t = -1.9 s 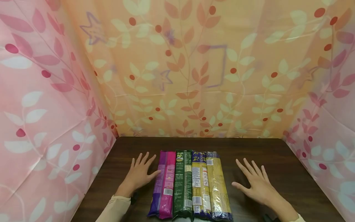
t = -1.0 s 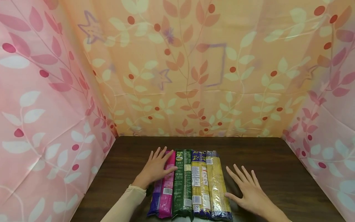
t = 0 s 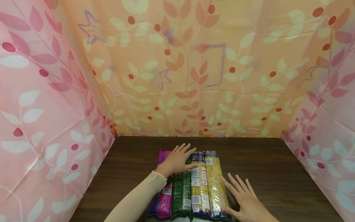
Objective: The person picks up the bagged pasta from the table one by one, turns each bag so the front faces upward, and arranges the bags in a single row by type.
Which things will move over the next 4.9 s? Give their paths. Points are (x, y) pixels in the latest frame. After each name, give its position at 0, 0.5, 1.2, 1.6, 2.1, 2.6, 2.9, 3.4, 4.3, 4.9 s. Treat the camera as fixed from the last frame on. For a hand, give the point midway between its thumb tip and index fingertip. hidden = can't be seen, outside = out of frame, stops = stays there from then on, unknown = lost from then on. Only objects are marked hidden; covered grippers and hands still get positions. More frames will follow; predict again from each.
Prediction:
clear spaghetti bag with navy label: (217, 185) (217, 185) (217, 185) (217, 185) (217, 185) (217, 185) (217, 185) (218, 184) (214, 178) (212, 175)
left hand: (197, 158) (206, 158) (213, 159) (213, 160) (213, 161) (213, 161) (213, 160) (213, 156) (210, 148) (205, 146)
right hand: (220, 193) (219, 198) (218, 204) (216, 201) (220, 201) (221, 201) (221, 201) (222, 200) (216, 195) (215, 193)

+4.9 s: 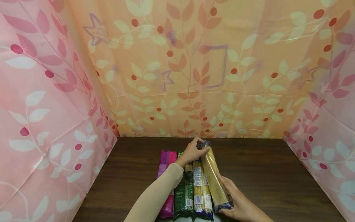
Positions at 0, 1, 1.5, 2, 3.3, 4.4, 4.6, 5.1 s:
clear spaghetti bag with navy label: (215, 175) (214, 171) (215, 172) (215, 172) (224, 171) (229, 170) stops
left hand: (207, 146) (203, 142) (205, 142) (209, 142) (216, 145) (221, 150) stops
right hand: (217, 193) (220, 190) (221, 190) (221, 190) (228, 189) (234, 186) stops

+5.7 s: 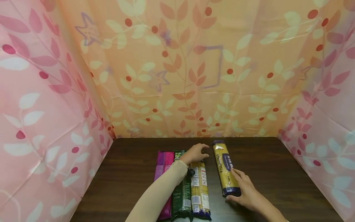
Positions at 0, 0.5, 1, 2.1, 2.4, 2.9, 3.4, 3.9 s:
yellow pasta bag with blue ends: (200, 185) (200, 185) (200, 185) (199, 185) (200, 185) (201, 184) (203, 179) (204, 177)
left hand: (209, 152) (202, 158) (201, 159) (201, 159) (201, 159) (202, 156) (203, 150) (201, 148)
right hand: (227, 185) (213, 190) (207, 201) (203, 201) (203, 202) (204, 202) (206, 197) (208, 195)

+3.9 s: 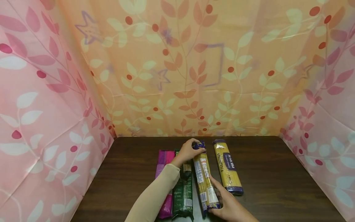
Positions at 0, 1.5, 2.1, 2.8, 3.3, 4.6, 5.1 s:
yellow pasta bag with blue ends: (205, 176) (206, 168) (206, 171) (205, 172) (206, 172) (208, 169) (208, 169)
left hand: (202, 147) (196, 139) (197, 141) (198, 142) (200, 144) stops
right hand: (208, 194) (211, 188) (210, 189) (209, 190) (211, 189) stops

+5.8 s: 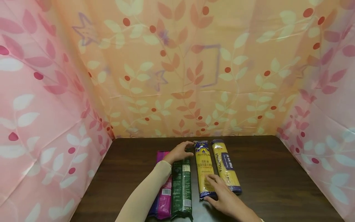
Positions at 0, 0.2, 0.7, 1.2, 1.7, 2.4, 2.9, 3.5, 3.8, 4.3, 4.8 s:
green pasta bag with red label: (181, 184) (181, 184) (181, 184) (181, 184) (181, 184) (182, 184) (182, 182) (186, 175) (188, 172) (189, 167) (189, 167)
left hand: (193, 149) (189, 151) (185, 155) (185, 158) (186, 158) (186, 157) (186, 153) (188, 145) (187, 143) (184, 139) (183, 138)
right hand: (203, 188) (197, 190) (187, 201) (187, 205) (185, 204) (184, 202) (184, 200) (185, 192) (188, 189) (193, 185) (193, 188)

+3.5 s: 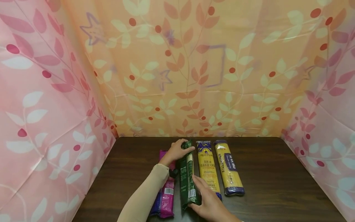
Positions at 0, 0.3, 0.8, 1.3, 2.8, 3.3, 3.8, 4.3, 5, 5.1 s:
green pasta bag with red label: (189, 175) (191, 172) (192, 167) (192, 167) (190, 169) (189, 169) stops
left hand: (191, 145) (190, 143) (187, 139) (186, 138) (184, 140) (184, 140) (184, 141) (184, 143) stops
right hand: (188, 191) (191, 189) (195, 185) (196, 188) (190, 186) (189, 185) stops

